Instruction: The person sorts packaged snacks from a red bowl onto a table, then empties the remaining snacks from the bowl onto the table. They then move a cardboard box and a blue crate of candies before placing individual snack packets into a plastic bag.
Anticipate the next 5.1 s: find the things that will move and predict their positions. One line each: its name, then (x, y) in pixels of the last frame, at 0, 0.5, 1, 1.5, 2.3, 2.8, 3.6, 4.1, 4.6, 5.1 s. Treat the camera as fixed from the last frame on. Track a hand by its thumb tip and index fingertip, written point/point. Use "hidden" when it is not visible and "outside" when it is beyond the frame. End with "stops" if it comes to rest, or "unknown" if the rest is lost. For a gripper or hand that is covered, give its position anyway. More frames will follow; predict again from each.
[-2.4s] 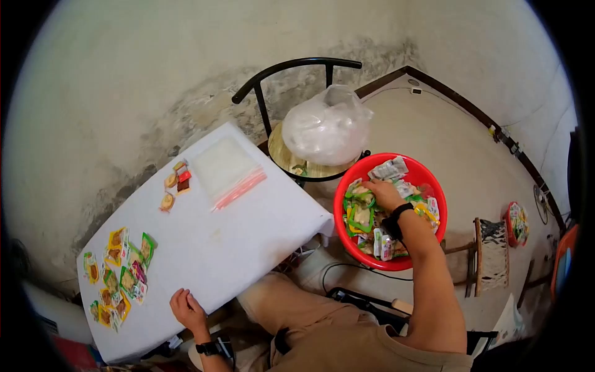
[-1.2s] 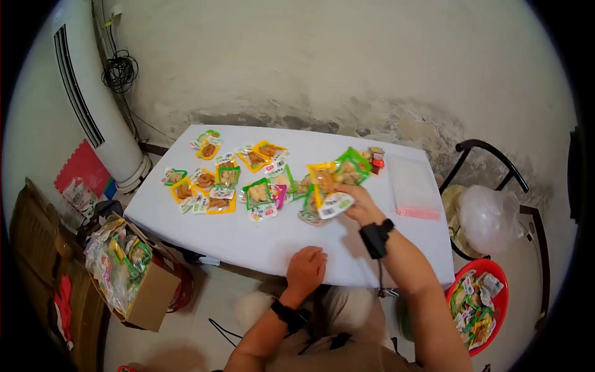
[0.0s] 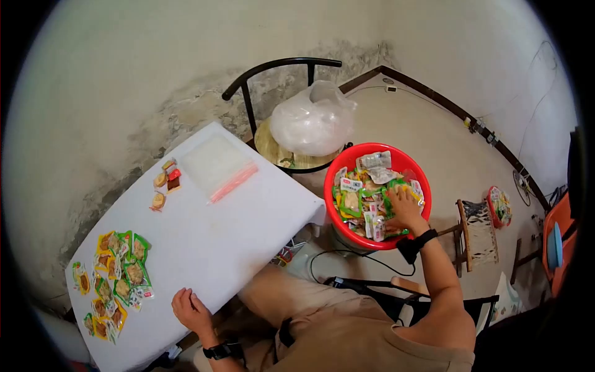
handful of green and yellow snack packets: hidden hidden hidden (366, 201) (347, 200) (350, 187) (359, 176) (146, 224) (116, 297) (116, 297)
right hand: (385, 220)/(391, 189) (389, 216)/(400, 179) (376, 195)/(391, 163) (365, 194)/(377, 177) (336, 217)/(352, 185) (348, 192)/(350, 177) (367, 180)/(362, 178) (170, 238)/(167, 231) (101, 267)/(106, 264) (273, 226)/(269, 219)

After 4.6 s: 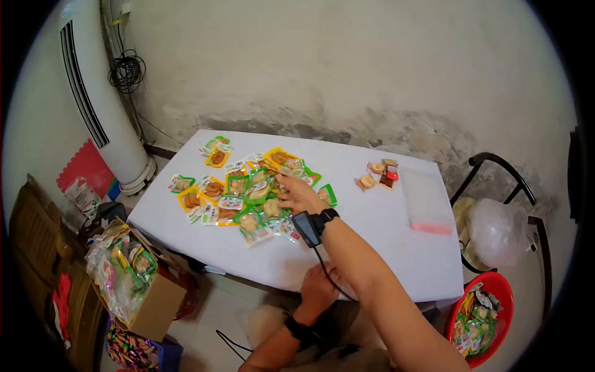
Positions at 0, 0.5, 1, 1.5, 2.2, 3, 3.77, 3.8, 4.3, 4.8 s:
handful of green and yellow snack packets: hidden hidden hidden (485, 309) (501, 298) (483, 271) (336, 209) stops
right hand: (277, 176)/(279, 177) (446, 286)/(442, 277) (483, 324)/(506, 298) (483, 312)/(494, 291) (507, 302)/(512, 292) (487, 273)/(485, 265) (407, 240)/(408, 227) (416, 250)/(415, 236) (485, 331)/(499, 330) (482, 323)/(496, 319)

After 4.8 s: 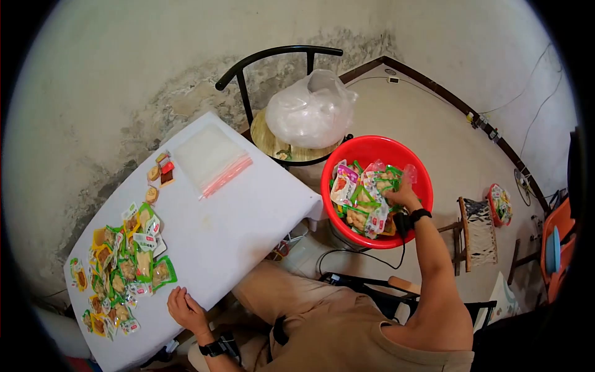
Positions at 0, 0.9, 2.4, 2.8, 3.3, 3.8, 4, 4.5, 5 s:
handful of green and yellow snack packets: (381, 193) (368, 202) (149, 258) (102, 290) (97, 289) stops
right hand: (385, 187)/(399, 170) (365, 215)/(381, 186) (140, 257)/(135, 244) (94, 283)/(96, 268) (201, 249)/(194, 235) (401, 204)/(404, 201) (379, 210)/(389, 200) (369, 221)/(352, 203) (374, 209)/(369, 197)

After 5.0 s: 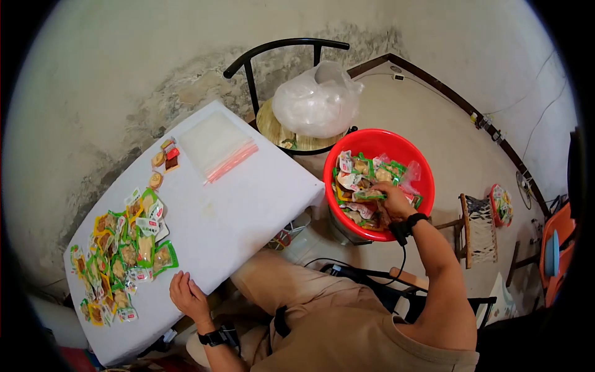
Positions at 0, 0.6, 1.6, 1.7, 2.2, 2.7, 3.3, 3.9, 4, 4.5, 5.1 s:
handful of green and white snack packets: (369, 197) (362, 162) (135, 239) (135, 239) (135, 239) (135, 239) (135, 239) (135, 239) (135, 239) hidden hidden
handful of green and yellow snack packets: hidden hidden hidden hidden (357, 176) (354, 178) (384, 148) (187, 172) (135, 213) (120, 246) (117, 249)
right hand: (377, 200)/(373, 188) (372, 155)/(364, 143) (156, 214)/(158, 195) (207, 216)/(203, 197) (354, 205)/(348, 165) (349, 193)/(341, 173) (388, 147)/(386, 138) (166, 197)/(155, 182) (114, 233)/(99, 223) (127, 265)/(102, 261) (396, 195)/(401, 172)

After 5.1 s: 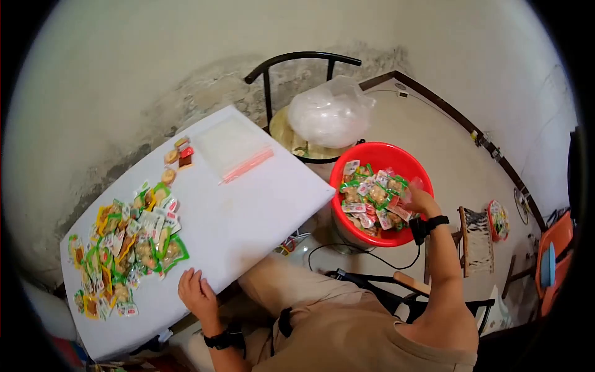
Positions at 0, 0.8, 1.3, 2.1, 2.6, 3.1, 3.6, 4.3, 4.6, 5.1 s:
flat clear plastic bag: (410, 189) (398, 191) (382, 188) (396, 179) (414, 143) (379, 139) (204, 218) (165, 228) (137, 262) (169, 253)
crumpled clear plastic bag: (415, 186) (401, 187) (384, 184) (405, 171) (424, 136) (391, 143) (234, 190) (223, 187) (170, 199) (180, 201)
left hand: (203, 280)/(199, 272) (200, 278)/(196, 271) (201, 279)/(197, 271) (201, 279)/(197, 270) (201, 278)/(197, 271) (201, 278)/(197, 270) (198, 278)/(180, 270) (135, 247)/(138, 245) (115, 287)/(121, 284) (139, 289)/(133, 274)
right hand: (400, 203)/(405, 182) (390, 196)/(404, 181) (385, 211)/(380, 208) (405, 170)/(403, 166) (422, 124)/(419, 120) (388, 118)/(382, 112) (240, 159)/(227, 161) (219, 163)/(210, 162) (181, 175)/(184, 175) (190, 214)/(187, 215)

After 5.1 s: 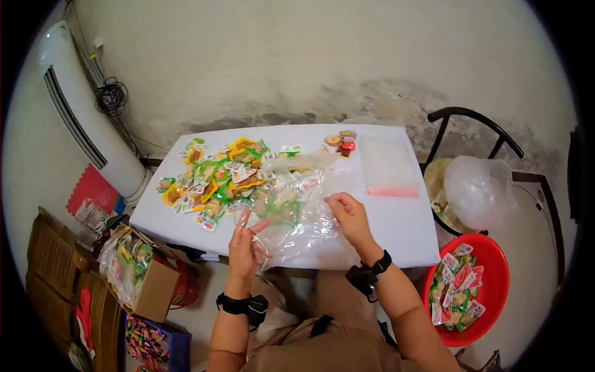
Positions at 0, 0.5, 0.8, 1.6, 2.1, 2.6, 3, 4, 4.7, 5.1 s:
flat clear plastic bag: (293, 219) (366, 241) (367, 241) (367, 239) (373, 235) (380, 238) (380, 235) (373, 218) (382, 151) (385, 160)
left hand: (242, 224)/(245, 210) (329, 233)/(323, 212) (332, 231)/(327, 211) (400, 266)/(409, 257) (365, 239)/(368, 219) (357, 243)/(354, 218) (358, 265)/(363, 239) (345, 239)/(354, 238) (331, 240)/(333, 225) (324, 235)/(317, 217)
right hand: (331, 203)/(326, 201) (405, 234)/(407, 232) (406, 213)/(405, 210) (406, 211)/(406, 210) (388, 245)/(393, 221) (398, 243)/(409, 219) (384, 268)/(387, 237) (398, 241)/(399, 220) (410, 157)/(405, 138) (408, 171)/(405, 159)

